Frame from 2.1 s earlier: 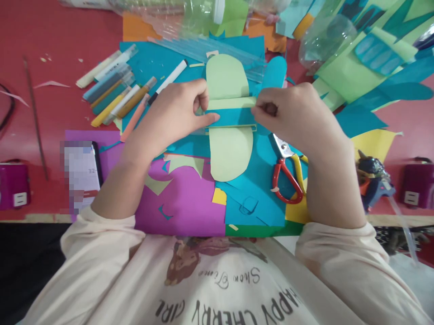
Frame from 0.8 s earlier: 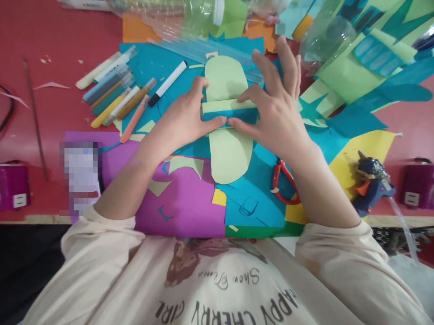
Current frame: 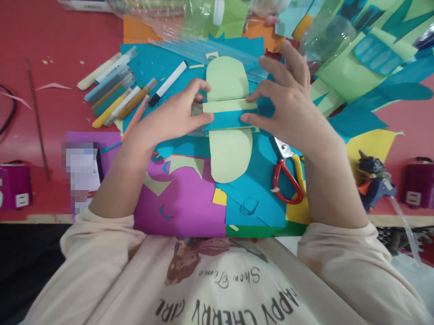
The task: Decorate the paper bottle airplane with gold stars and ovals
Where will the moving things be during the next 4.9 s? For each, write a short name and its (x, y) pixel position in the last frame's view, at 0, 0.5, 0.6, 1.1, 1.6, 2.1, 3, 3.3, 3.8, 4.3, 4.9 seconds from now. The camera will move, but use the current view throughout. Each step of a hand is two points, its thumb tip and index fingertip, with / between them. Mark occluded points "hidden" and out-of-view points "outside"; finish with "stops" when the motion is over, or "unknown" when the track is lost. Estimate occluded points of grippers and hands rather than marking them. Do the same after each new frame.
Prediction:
plastic bottle airplane with green paper wings: (229, 116) (230, 116) (230, 116) (230, 117) (229, 117) (229, 117) (226, 99) stops
gold marker: (135, 101) (135, 101) (135, 101) (135, 101) (135, 101) (135, 101) (135, 101) (135, 101) (142, 94) (205, 144) (245, 161)
clear marker cap: (151, 84) (151, 84) (151, 84) (151, 84) (151, 84) (151, 84) (151, 84) (151, 84) (160, 95) (172, 110) (171, 129)
left hand: (211, 117)/(213, 95) (222, 127)/(218, 98) (223, 129)/(218, 96) (219, 130)/(215, 93) (215, 131)/(214, 92) (217, 132)/(216, 94) (198, 105)/(206, 57) (113, 81)/(118, 73) (143, 97)/(136, 100) (204, 140)/(193, 138) (227, 169)/(223, 170)
right hand: (243, 117)/(243, 111) (237, 122)/(243, 110) (234, 123)/(242, 109) (241, 127)/(246, 113) (249, 130)/(248, 113) (238, 130)/(241, 111) (252, 108)/(241, 90) (271, 89)/(257, 73) (267, 141)/(257, 141) (209, 176)/(207, 141) (227, 156)/(232, 163)

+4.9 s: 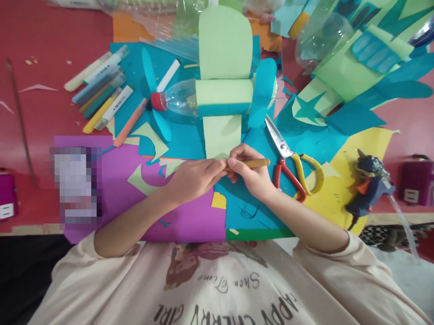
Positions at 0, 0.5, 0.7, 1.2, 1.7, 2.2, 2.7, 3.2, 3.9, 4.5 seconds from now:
plastic bottle airplane with green paper wings: (222, 97) (222, 97) (222, 98) (223, 108) stops
gold marker: (244, 164) (266, 146) (273, 140) (257, 147) (235, 147) (233, 148) (240, 147) (248, 145) (261, 140) (266, 138)
clear marker cap: (166, 132) (166, 143) (166, 147) stops
left hand: (226, 172)/(221, 173) (196, 147)/(207, 147) (226, 176)/(235, 164) (231, 189)/(237, 171) (231, 187)/(234, 175) stops
right hand: (225, 160)/(230, 166) (262, 129)/(258, 142) (269, 125)/(261, 138) (238, 143)/(239, 145) (219, 146)/(221, 148) (218, 148)/(218, 149) (225, 146)/(225, 148) (233, 144)/(234, 147) (244, 141)/(248, 147) (249, 138)/(251, 144)

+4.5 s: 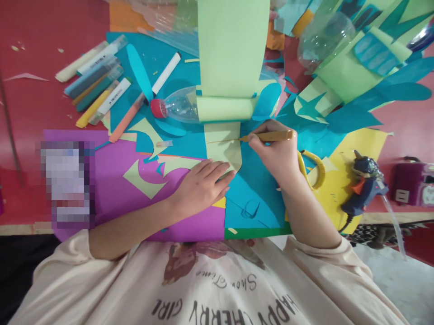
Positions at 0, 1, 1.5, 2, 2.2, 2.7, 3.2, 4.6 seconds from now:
gold marker: (267, 136) (264, 155) (266, 155) (264, 155) (261, 157) (256, 164) (251, 169) (238, 181)
left hand: (228, 183)/(234, 174) (224, 190)/(230, 179) (223, 190)/(230, 181) (223, 189)/(228, 182) (223, 188)/(227, 182) (222, 188)/(227, 181) (222, 189)/(224, 186) (223, 192)/(219, 193)
right hand: (249, 136)/(251, 142) (246, 147)/(246, 147) (250, 148)/(249, 147) (246, 149)/(245, 150) (245, 151)/(244, 151) (239, 159)/(238, 159) (235, 165)/(233, 165) (222, 181)/(219, 178)

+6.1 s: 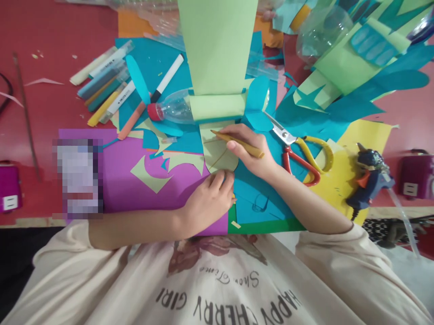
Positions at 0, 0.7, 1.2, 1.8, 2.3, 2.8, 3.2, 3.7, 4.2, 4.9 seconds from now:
gold marker: (238, 144) (243, 140) (242, 138) (241, 143) (240, 147) (239, 153) (238, 159) (237, 166) (246, 150) (242, 139)
right hand: (227, 143)/(217, 136) (229, 137)/(227, 135) (227, 134)/(226, 134) (225, 140)/(224, 143) (226, 144)/(224, 148) (223, 152)/(222, 156) (220, 157)/(221, 162) (218, 167)/(221, 171) (228, 147)/(225, 150) (227, 136)/(226, 134)

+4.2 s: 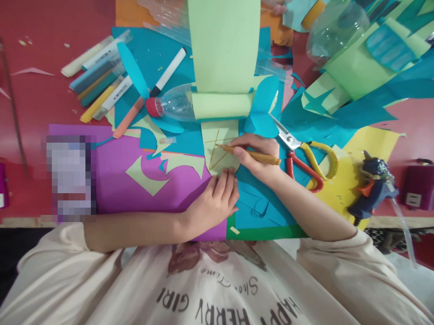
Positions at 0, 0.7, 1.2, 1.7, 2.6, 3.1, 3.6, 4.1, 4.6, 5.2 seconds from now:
gold marker: (249, 154) (245, 142) (244, 141) (245, 149) (255, 153) (258, 154) (260, 154) (260, 155) (260, 156) (234, 151)
right hand: (230, 151)/(226, 153) (229, 139)/(228, 136) (229, 139)/(226, 136) (231, 146)/(228, 145) (241, 148)/(247, 157) (245, 150)/(252, 159) (246, 154)/(251, 161) (247, 156)/(258, 162) (249, 156)/(259, 163) (220, 153)/(212, 147)

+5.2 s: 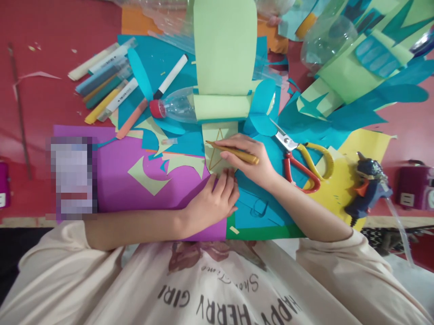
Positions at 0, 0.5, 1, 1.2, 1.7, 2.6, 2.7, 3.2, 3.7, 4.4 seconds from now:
gold marker: (233, 152) (230, 153) (234, 156) (238, 156) (246, 158) (256, 158) (256, 158) (259, 157) (253, 149) (278, 147)
right hand: (220, 153)/(212, 148) (219, 154)/(209, 149) (223, 155)/(214, 155) (226, 155)/(219, 157) (235, 155)/(233, 164) (243, 157)/(250, 166) (243, 157)/(250, 166) (246, 157)/(255, 165) (247, 143)/(230, 147) (271, 135)/(249, 139)

